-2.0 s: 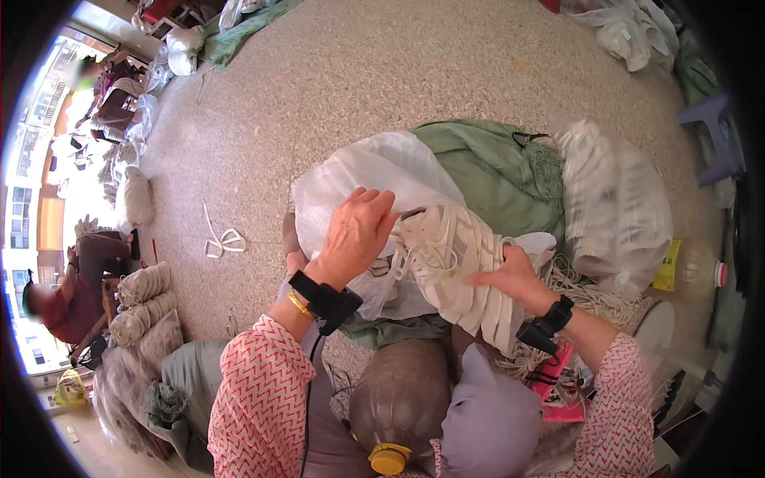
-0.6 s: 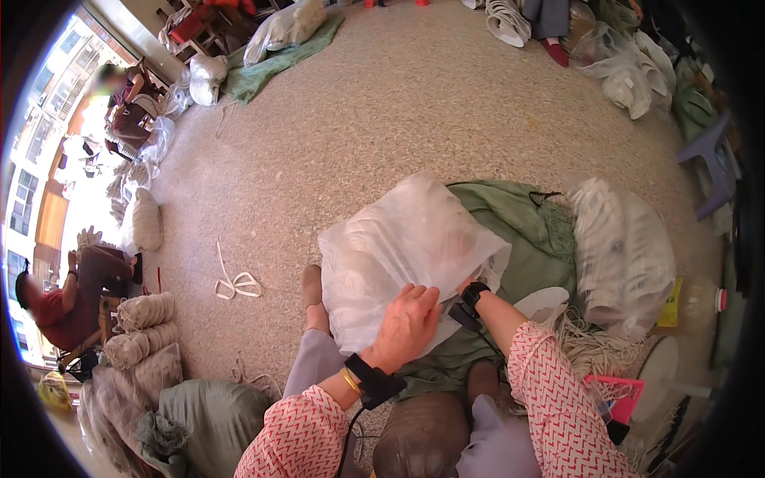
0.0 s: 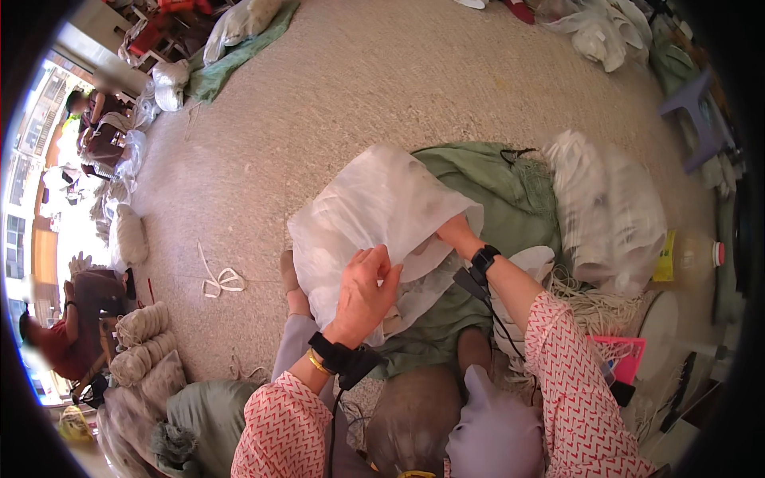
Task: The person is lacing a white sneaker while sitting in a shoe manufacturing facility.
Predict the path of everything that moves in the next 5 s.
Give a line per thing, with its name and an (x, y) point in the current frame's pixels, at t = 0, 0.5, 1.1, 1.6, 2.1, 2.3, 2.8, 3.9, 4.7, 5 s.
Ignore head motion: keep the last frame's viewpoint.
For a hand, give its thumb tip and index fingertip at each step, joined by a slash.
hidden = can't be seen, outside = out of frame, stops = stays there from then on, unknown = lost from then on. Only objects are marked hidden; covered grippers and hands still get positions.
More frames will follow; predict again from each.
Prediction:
stack of laced white sneaker uppers: (412, 233) (420, 243) (441, 245) (441, 245) (441, 245) (441, 245) (441, 245) hidden hidden hidden
stack of laced white sneaker uppers: (526, 281) (526, 281) (526, 281) (533, 302) (533, 308) (532, 307) (496, 287) (441, 263) stops
translucent white plastic bag: (373, 225) (375, 228) (391, 227) (392, 227) (393, 227) (391, 229) (382, 220) (372, 225) (368, 214) (367, 215)
left hand: (398, 266)/(383, 271) (392, 266)/(377, 271) (391, 267)/(374, 273) (388, 271)/(373, 275) (391, 272)/(376, 275) (391, 269)/(378, 272) (393, 260)/(380, 265) (396, 278)/(385, 276) (379, 311)/(370, 290) (376, 308)/(366, 283)
right hand: (420, 216)/(424, 201) (423, 202)/(419, 196) (508, 282)/(509, 255) (544, 309)/(525, 294) (540, 324)/(531, 315) (539, 325)/(533, 307) (479, 281)/(489, 264) (434, 263)/(442, 258) (375, 263)/(377, 257) (378, 266)/(381, 254)

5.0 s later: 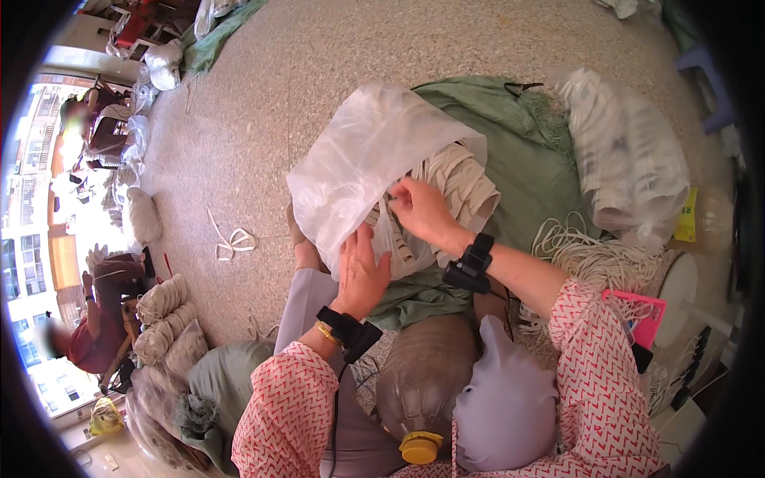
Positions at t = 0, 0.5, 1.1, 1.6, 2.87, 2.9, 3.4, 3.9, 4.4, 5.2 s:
stack of unlaced white sneaker uppers: (394, 239) (394, 239) (376, 244) (362, 240) (360, 234) (358, 233) (362, 234) (384, 244) (445, 248) (499, 243)
translucent white plastic bag: (371, 155) (372, 160) (369, 160) (366, 161) (364, 156) (363, 156) (365, 154) (360, 158) (358, 164) (331, 222)
left hand: (386, 253)/(373, 227) (402, 254)/(399, 247) (360, 283)/(346, 274) (343, 282)/(329, 255) (352, 273)/(335, 243) (351, 274)/(335, 243) (353, 277)/(337, 246) (337, 271)/(331, 249) (346, 266)/(350, 250) (405, 248)/(398, 246)
right hand: (385, 208)/(389, 196) (382, 313)/(367, 288) (387, 237)/(387, 204) (385, 272)/(383, 227) (390, 252)/(385, 212) (389, 251)/(383, 211) (388, 239)/(379, 208) (412, 230)/(418, 227) (479, 248)/(466, 236) (562, 249)/(542, 227)

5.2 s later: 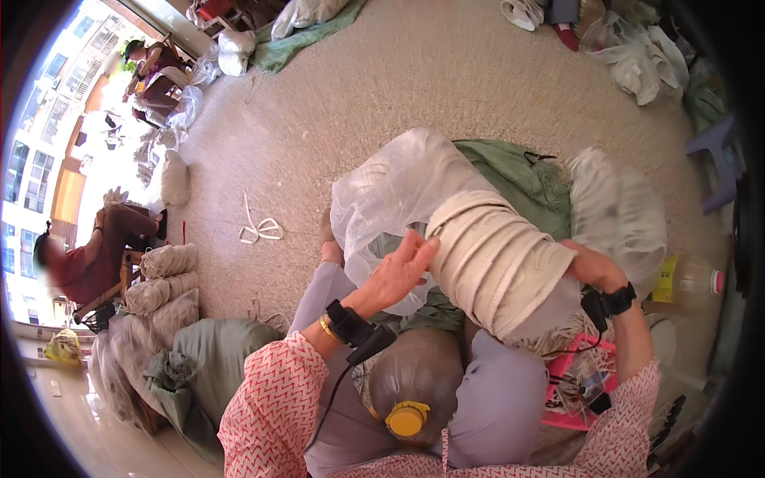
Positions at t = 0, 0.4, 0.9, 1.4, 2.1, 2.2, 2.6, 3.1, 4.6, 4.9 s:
stack of unlaced white sneaker uppers: (500, 263) (441, 261) (369, 324) (358, 354) (383, 392) (374, 393) (346, 397) (377, 387) (408, 450) (407, 451)
left hand: (433, 245)/(423, 249) (325, 210)/(353, 213) (255, 288)/(299, 265) (248, 308)/(259, 293) (255, 343)/(270, 323) (247, 333)/(265, 314) (257, 369)/(254, 335) (315, 407)/(303, 363) (391, 455)/(380, 415) (393, 459)/(384, 430)
right hand: (547, 276)/(534, 259) (507, 264)/(485, 244) (460, 289)/(438, 273) (465, 310)/(445, 298) (494, 344)/(478, 318) (474, 353)/(467, 317) (420, 358)/(405, 327) (451, 353)/(442, 337) (426, 467)/(450, 436) (427, 467)/(450, 435)

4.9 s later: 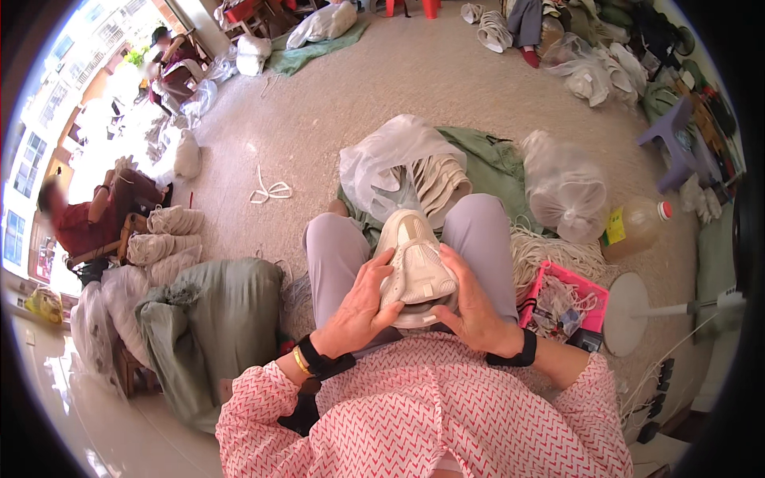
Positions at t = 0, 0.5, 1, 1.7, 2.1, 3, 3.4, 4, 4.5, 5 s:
white shoelace: hidden hidden hidden hidden (497, 281) (526, 157) (420, 254) (479, 211) (462, 236) (461, 258)
left hand: (401, 306)/(392, 269) (401, 326)/(391, 286) (394, 325)/(383, 284) (373, 292)/(363, 286) (378, 288)/(361, 280) (380, 271)/(374, 260) (408, 243)/(418, 243) (370, 222)/(364, 253) (326, 214)/(316, 241) (378, 240)/(377, 255)
right hand: (432, 308)/(446, 254) (429, 326)/(437, 273) (436, 319)/(442, 271) (502, 281)/(501, 277) (503, 282)/(503, 280) (533, 169)/(533, 173) (435, 261)/(442, 259) (579, 193)/(581, 198) (605, 244)/(605, 247) (604, 239)/(605, 237)

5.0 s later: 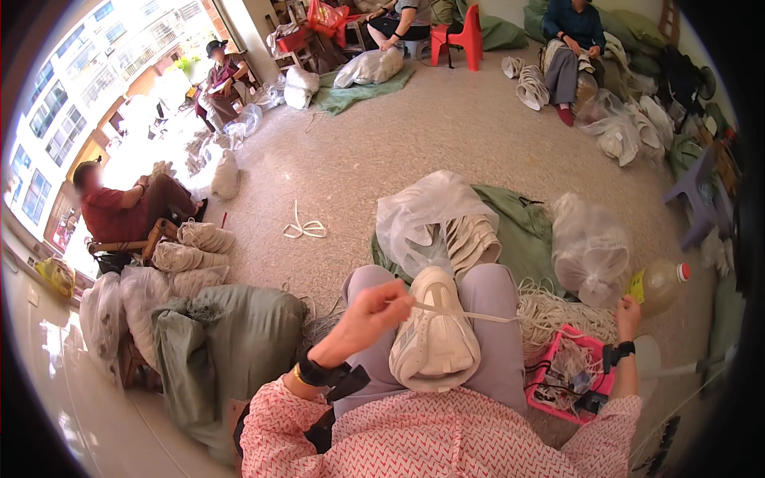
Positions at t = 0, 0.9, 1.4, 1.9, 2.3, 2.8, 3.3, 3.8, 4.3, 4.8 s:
white shoelace: (484, 317) (447, 325) (458, 340) (451, 346) (448, 353) (447, 351) stops
left hand: (410, 296)/(407, 310) (433, 327)/(424, 320) (430, 355)/(408, 336) (430, 352)/(416, 334) (427, 356)/(419, 334) (425, 354)/(419, 330) (425, 353)/(419, 331) (421, 355)/(416, 334) stops
right hand: (624, 300)/(625, 298) (462, 327)/(462, 324) (468, 342)/(472, 339) (460, 349)/(463, 346) (456, 354)/(458, 351) (451, 352)/(454, 349) (447, 352)/(451, 349) stops

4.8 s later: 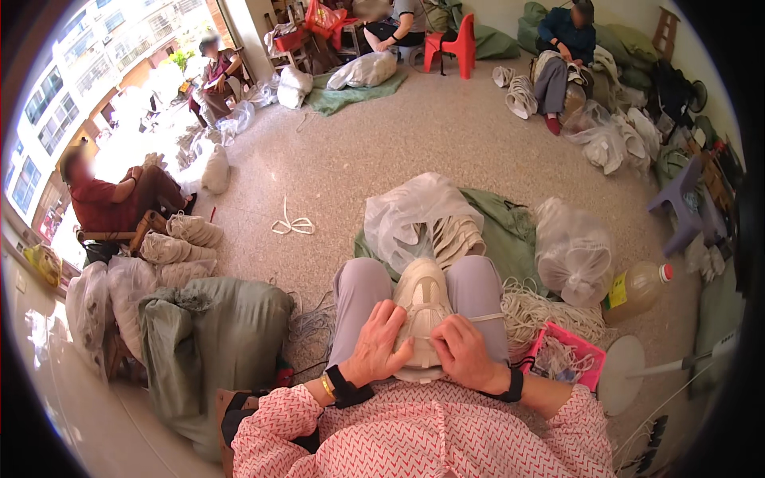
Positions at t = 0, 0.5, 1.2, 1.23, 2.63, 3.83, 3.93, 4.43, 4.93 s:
white shoelace: (430, 338) (444, 322) (448, 315) (448, 316) (432, 313) (425, 308) (425, 308) (428, 306) (436, 307)
left hand: (410, 340)/(402, 323) (411, 339)/(400, 323) (412, 333)/(397, 322) (413, 331)/(397, 322) (419, 317)/(403, 311) (414, 313)/(403, 308) (413, 313)/(406, 307) (414, 308)/(415, 304) (414, 303)/(414, 300)
right hand: (433, 340)/(439, 336) (448, 326)/(451, 322) (452, 317)/(452, 318) (451, 316)/(452, 317) (438, 312)/(444, 316) (439, 307)/(439, 303) (439, 307)/(438, 303) (435, 308)/(436, 304) (446, 305)/(445, 298)

